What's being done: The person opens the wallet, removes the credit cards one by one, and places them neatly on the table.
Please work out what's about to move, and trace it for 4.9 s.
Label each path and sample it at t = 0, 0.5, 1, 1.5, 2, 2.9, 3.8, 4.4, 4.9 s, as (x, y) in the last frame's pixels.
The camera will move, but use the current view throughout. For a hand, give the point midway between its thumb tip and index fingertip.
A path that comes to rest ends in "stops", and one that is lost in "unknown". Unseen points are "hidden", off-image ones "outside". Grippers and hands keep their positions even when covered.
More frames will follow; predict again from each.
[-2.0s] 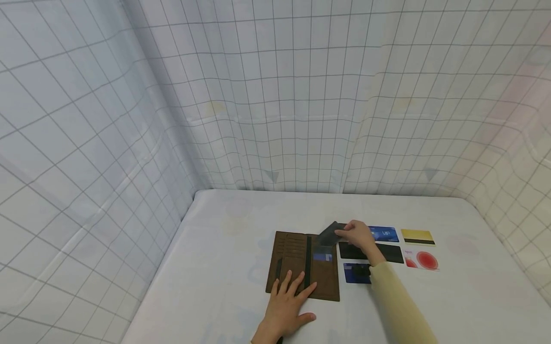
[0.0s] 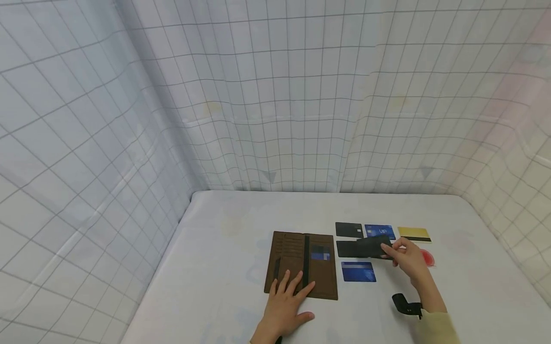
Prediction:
black card: (375, 247) (393, 262) (394, 269) (394, 271) stops
right hand: (377, 247) (397, 263) (398, 271) (397, 275) (397, 278) (397, 278) (362, 256) (324, 250) (319, 249)

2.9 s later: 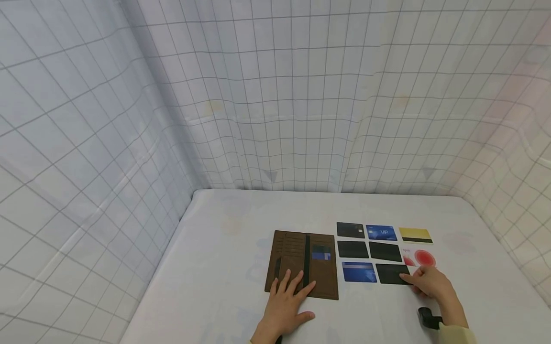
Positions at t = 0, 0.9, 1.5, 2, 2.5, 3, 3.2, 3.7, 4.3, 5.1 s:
right hand: (398, 279) (363, 257) (325, 250) (320, 249) (319, 249) (316, 249) (317, 249) (316, 248) (317, 246) (317, 242)

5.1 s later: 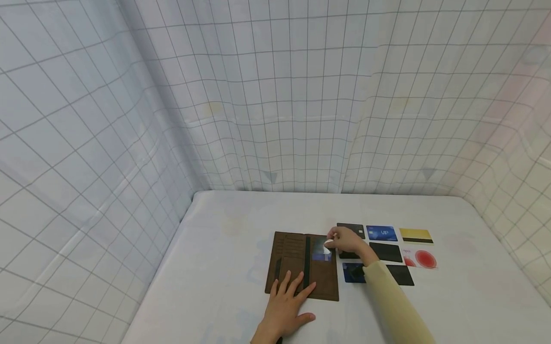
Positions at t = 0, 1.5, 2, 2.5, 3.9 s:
black card: (323, 246) (325, 244) (326, 244) (328, 242) (373, 238)
right hand: (317, 243) (323, 240) (326, 241) (330, 240) (377, 238)

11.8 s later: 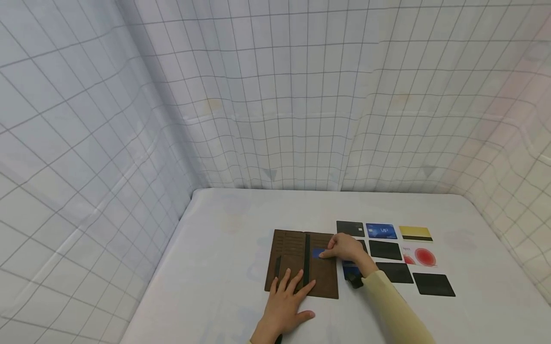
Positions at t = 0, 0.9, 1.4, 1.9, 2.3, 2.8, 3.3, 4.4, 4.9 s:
right hand: (317, 253) (317, 249) (317, 248) (317, 245) (318, 243) (320, 242) (320, 241) (323, 238) (325, 236)

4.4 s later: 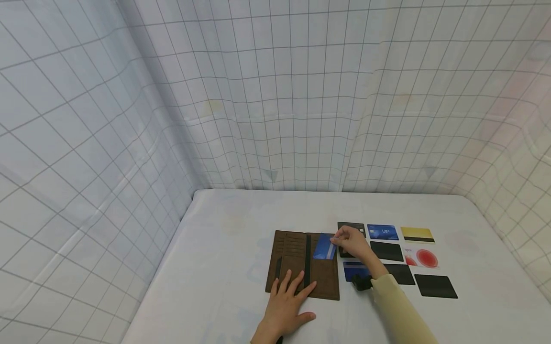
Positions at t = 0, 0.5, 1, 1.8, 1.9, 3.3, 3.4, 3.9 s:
blue card with silver stripe: (325, 247) (326, 245) (330, 242) (339, 238) (341, 239) (367, 290) (366, 291) (366, 295)
right hand: (325, 239) (326, 237) (331, 234) (343, 232) (345, 233) (377, 291) (376, 292) (375, 301)

